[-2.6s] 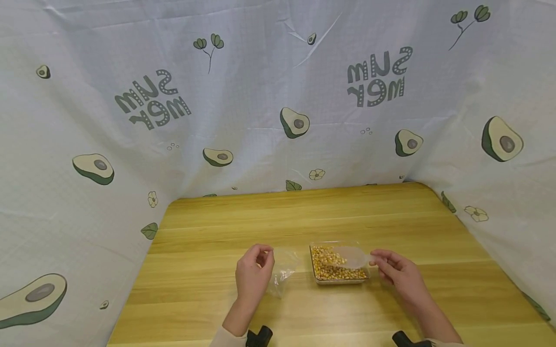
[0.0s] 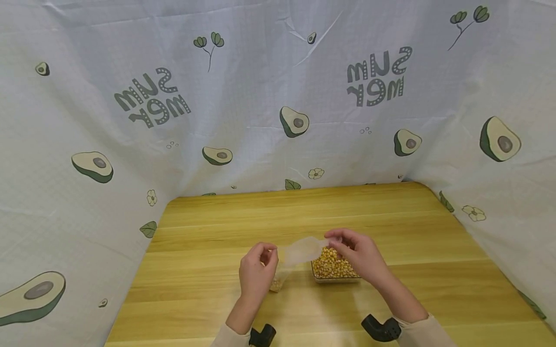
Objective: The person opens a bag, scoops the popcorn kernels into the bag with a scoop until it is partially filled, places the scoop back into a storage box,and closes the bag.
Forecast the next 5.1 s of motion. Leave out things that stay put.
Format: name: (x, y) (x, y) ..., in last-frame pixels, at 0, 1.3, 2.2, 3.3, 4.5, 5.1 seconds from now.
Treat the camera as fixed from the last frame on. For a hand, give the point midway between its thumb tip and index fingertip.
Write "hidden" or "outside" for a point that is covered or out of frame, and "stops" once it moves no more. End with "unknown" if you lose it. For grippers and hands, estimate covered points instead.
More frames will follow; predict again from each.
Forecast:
translucent plastic scoop: (303, 251) (334, 248) (358, 250) (360, 255) (351, 258) (350, 259)
right hand: (339, 241) (375, 242) (392, 245) (385, 250) (380, 256) (380, 256)

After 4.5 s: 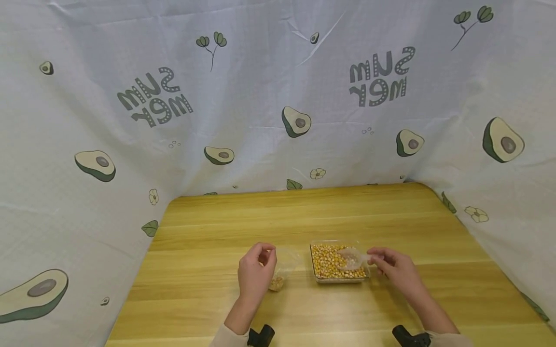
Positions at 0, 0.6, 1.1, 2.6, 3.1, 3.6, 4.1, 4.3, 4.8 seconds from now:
translucent plastic scoop: (353, 258) (351, 260) (350, 259) (350, 255) (346, 252) (330, 249) (313, 251) (311, 253) (308, 252)
right hand: (382, 256) (382, 257) (383, 257) (387, 255) (383, 251) (367, 247) (352, 247) (350, 247) (347, 246)

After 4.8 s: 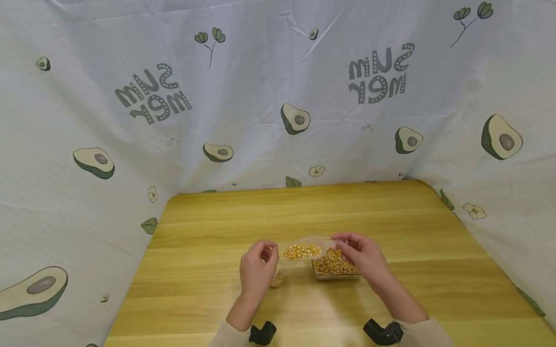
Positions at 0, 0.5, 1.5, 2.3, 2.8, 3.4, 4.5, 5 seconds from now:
translucent plastic scoop: (307, 249) (303, 250) (301, 252) (323, 245) (348, 251) (362, 253) (366, 258) (359, 261)
right hand: (346, 243) (340, 242) (337, 245) (364, 241) (382, 246) (394, 248) (396, 253) (388, 257)

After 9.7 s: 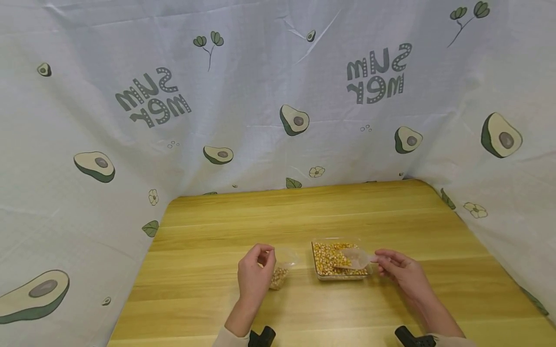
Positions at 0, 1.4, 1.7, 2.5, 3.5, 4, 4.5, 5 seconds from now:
translucent plastic scoop: (352, 258) (334, 247) (321, 246) (309, 247) (301, 245) (299, 246) (299, 246) (304, 245)
right hand: (387, 257) (372, 245) (361, 242) (347, 240) (337, 235) (333, 235) (333, 236) (340, 236)

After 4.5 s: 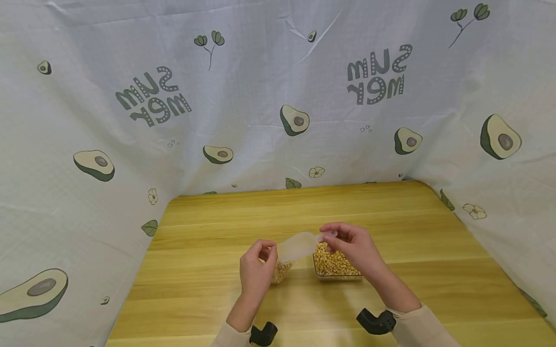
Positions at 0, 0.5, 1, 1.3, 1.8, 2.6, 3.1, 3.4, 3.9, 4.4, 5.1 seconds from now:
translucent plastic scoop: (299, 246) (304, 245) (320, 243) (333, 244) (350, 249) (356, 253) (351, 255) (349, 256) (348, 257) (348, 256) (351, 251)
right hand: (333, 236) (339, 237) (358, 237) (372, 241) (389, 247) (393, 249) (385, 252) (382, 254) (381, 255) (381, 255) (387, 253)

